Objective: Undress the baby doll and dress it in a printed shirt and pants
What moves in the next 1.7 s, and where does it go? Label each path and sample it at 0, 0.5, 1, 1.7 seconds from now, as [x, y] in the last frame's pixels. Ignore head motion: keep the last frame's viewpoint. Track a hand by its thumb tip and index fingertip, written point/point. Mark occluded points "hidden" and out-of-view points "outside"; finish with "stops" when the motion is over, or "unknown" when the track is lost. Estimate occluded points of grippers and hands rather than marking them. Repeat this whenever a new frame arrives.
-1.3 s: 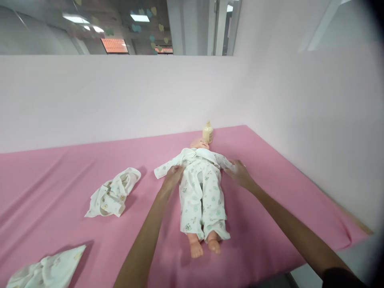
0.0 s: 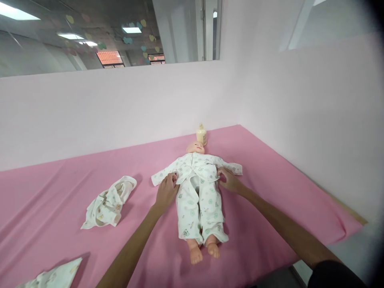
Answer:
left hand: [177, 182]/[176, 181] [179, 188]/[182, 184] [194, 188]/[194, 190] [189, 194]/[187, 190]
right hand: [221, 181]/[220, 178] [221, 185]/[221, 184] [201, 186]/[204, 190] [205, 196]/[203, 195]

